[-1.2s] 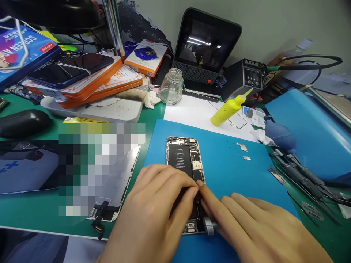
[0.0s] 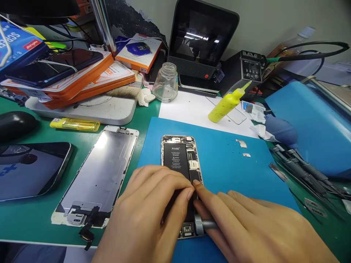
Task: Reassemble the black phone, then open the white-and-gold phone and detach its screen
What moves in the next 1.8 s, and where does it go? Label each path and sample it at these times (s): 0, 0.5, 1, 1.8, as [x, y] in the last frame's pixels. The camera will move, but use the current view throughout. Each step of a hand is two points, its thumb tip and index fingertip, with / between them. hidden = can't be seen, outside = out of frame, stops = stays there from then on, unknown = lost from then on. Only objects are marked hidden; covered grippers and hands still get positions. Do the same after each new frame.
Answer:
gray precision screwdriver: [205, 224] [219, 218] [243, 211] [224, 212]
left hand: [181, 188]/[194, 191] [181, 191]/[192, 196] [180, 197]/[197, 197] unknown
right hand: [215, 208]/[196, 190] [221, 202]/[199, 185] [224, 195]/[203, 182] [217, 204]/[198, 185]

